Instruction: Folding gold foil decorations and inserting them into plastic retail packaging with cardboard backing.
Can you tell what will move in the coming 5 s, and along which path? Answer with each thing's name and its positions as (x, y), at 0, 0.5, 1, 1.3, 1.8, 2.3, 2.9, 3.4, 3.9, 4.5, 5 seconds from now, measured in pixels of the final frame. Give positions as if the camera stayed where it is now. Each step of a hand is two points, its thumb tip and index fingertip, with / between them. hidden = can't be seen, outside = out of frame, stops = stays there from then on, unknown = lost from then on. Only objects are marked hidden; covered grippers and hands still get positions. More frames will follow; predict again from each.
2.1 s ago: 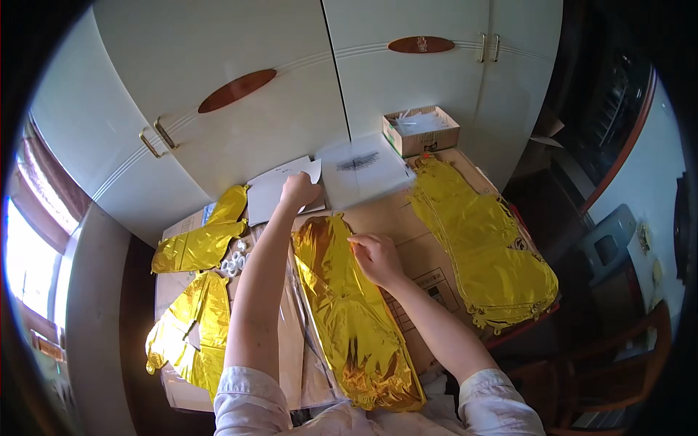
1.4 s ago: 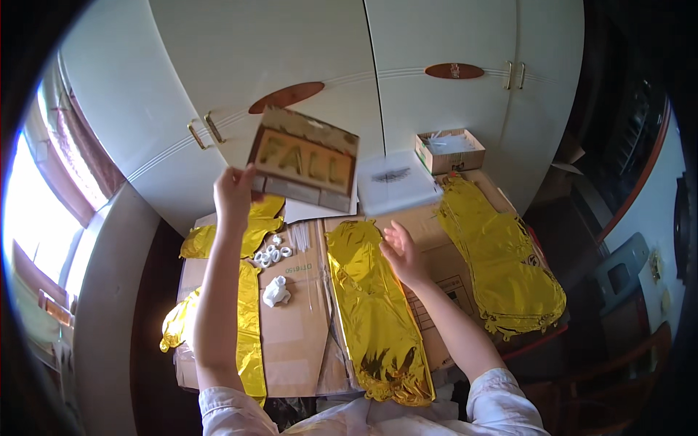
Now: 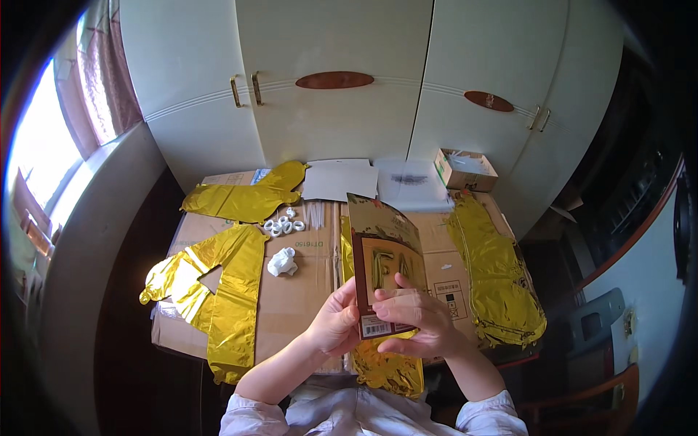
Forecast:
FALL printed cardboard backing card: (386, 265) (379, 267) (395, 266) (435, 239) (512, 252) (436, 242) (381, 273) stops
FALL backing card with white reverse: hidden hidden hidden (380, 225) (338, 174) (342, 186) stops
left hand: (349, 311)/(381, 269) (352, 309)/(379, 271) (362, 294)/(379, 276) (355, 265)/(361, 238) (348, 191)/(353, 173) (358, 240)/(379, 225) (335, 303)/(352, 292) (336, 310)/(358, 299) (339, 316)/(357, 302) (378, 290)/(397, 277) (397, 299)/(416, 287)
right hand: (378, 350)/(377, 315) (378, 343)/(380, 309) (375, 337)/(375, 314) (432, 301)/(428, 296) (558, 299)/(574, 294) (498, 261)/(508, 249) (425, 270)/(435, 252) (406, 267)/(407, 254) (407, 271)/(409, 255) (396, 330)/(389, 321) (392, 349)/(383, 335)

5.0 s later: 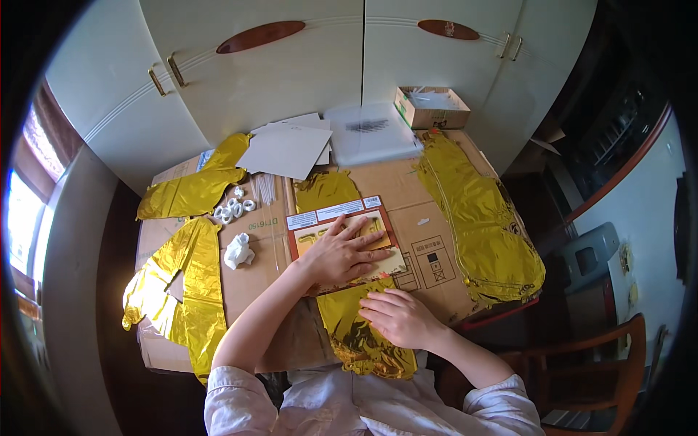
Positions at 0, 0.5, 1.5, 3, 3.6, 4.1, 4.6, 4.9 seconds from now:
gold foil letter balloon: (354, 303) (359, 307) (339, 238) (343, 248) (334, 246) (331, 241) (335, 238) (338, 238)
left hand: (372, 268)/(391, 250) (371, 266)/(390, 250) (353, 245)/(359, 226) (322, 274)/(306, 231) (387, 312)/(382, 281) (379, 313)/(387, 274) unknown
right hand: (376, 326)/(363, 313) (416, 349)/(391, 337) (373, 248)/(376, 224) (367, 254)/(369, 226) (368, 251)/(370, 216) (366, 250)/(366, 229) (360, 231)/(356, 214) (352, 202)/(349, 189)

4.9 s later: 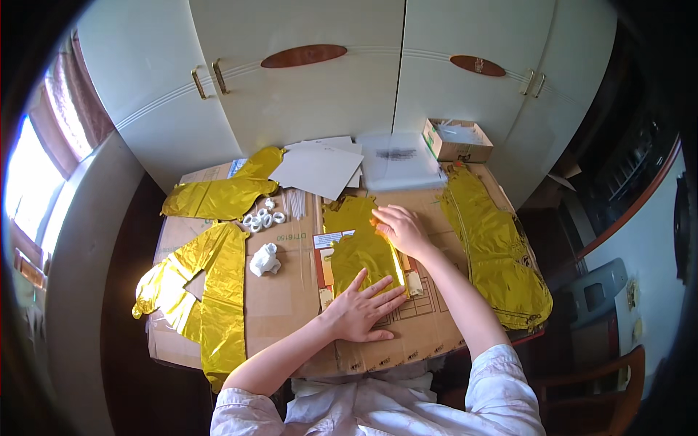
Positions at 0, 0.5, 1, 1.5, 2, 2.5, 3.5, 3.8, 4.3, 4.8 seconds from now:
FALL printed cardboard backing card: (363, 267) (363, 267) (363, 267) (365, 265) (382, 246) (463, 229) stops
gold foil letter balloon: (363, 257) (363, 257) (362, 257) (362, 255) (362, 258) (361, 252) (370, 288) (370, 290) (370, 285) (372, 284)
right hand: (376, 226)/(374, 212) (384, 215)/(375, 206) (382, 215)/(375, 208) (398, 235)/(404, 218) (410, 227)/(409, 225) (499, 227)/(506, 218) (428, 316)/(412, 308) (416, 317)/(405, 306) (364, 357)/(349, 348) (359, 354)/(347, 342)

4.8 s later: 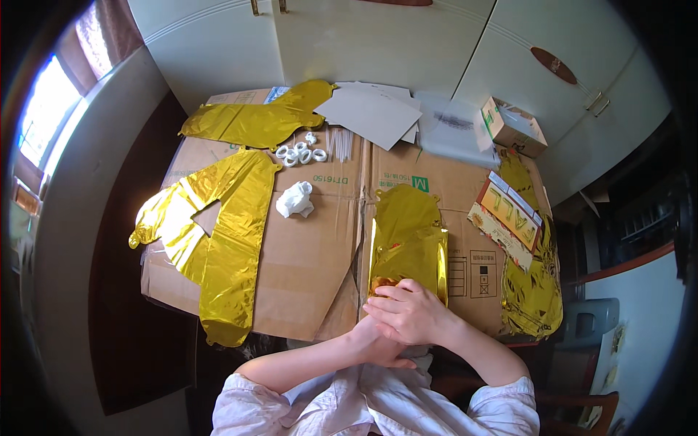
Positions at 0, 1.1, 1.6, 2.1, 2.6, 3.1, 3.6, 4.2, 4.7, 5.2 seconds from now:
gold foil letter balloon: (408, 251) (406, 264) (405, 267) (408, 253) (408, 250) (407, 256) (408, 261) (402, 256) stops
right hand: (380, 325)/(369, 309) (373, 227)/(381, 230) (374, 224)/(380, 222) (388, 309)/(375, 296) (385, 288)/(370, 277) (379, 264)/(364, 254) (375, 242)/(361, 232) (449, 270)/(442, 258) (437, 288)/(428, 282) (440, 298)/(432, 290)

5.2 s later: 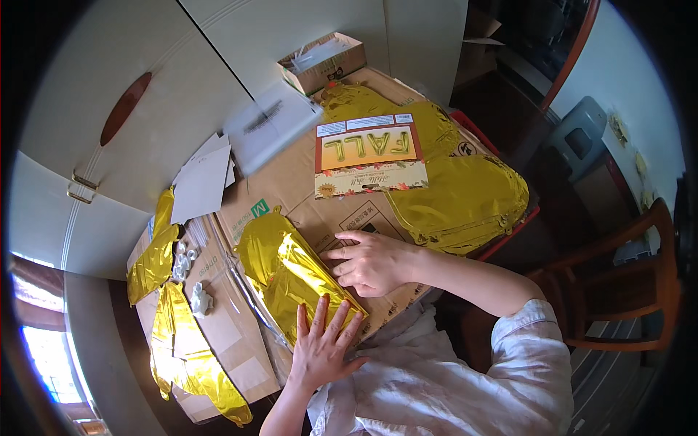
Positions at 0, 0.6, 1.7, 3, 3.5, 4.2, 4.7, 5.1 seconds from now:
right hand: (352, 285)/(343, 283) (357, 291)/(346, 289) (388, 312)/(364, 314) (372, 295)/(352, 291) (361, 288)/(344, 282) (353, 278)/(339, 267) (336, 260)/(329, 250) (327, 244)/(318, 236)

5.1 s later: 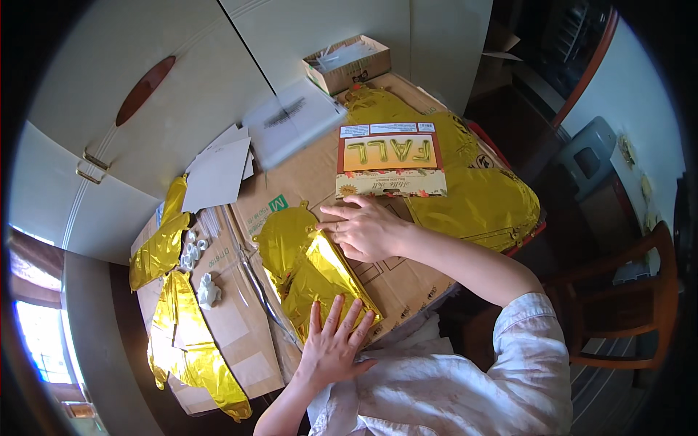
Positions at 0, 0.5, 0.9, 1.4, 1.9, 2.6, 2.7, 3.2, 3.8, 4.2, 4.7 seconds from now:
FALL printed cardboard backing card: (390, 159) (390, 159) (390, 159) (390, 159) (390, 159) (390, 159) (390, 159) (390, 159) (384, 154) (346, 214) (348, 350)
gold foil letter balloon: (309, 272) (308, 273) (308, 273) (308, 272) (309, 271) (302, 278) (302, 279) (310, 278) (303, 278) (287, 286) (287, 286)
right hand: (342, 244)/(333, 236) (351, 244)/(338, 245) (348, 248)/(338, 247) (351, 241)/(336, 242) (350, 255)/(333, 247) (354, 280)/(336, 267) (355, 279)/(336, 267) (353, 277)/(333, 265) (390, 194)/(376, 165) (371, 229)/(367, 217) (388, 401)/(371, 391)

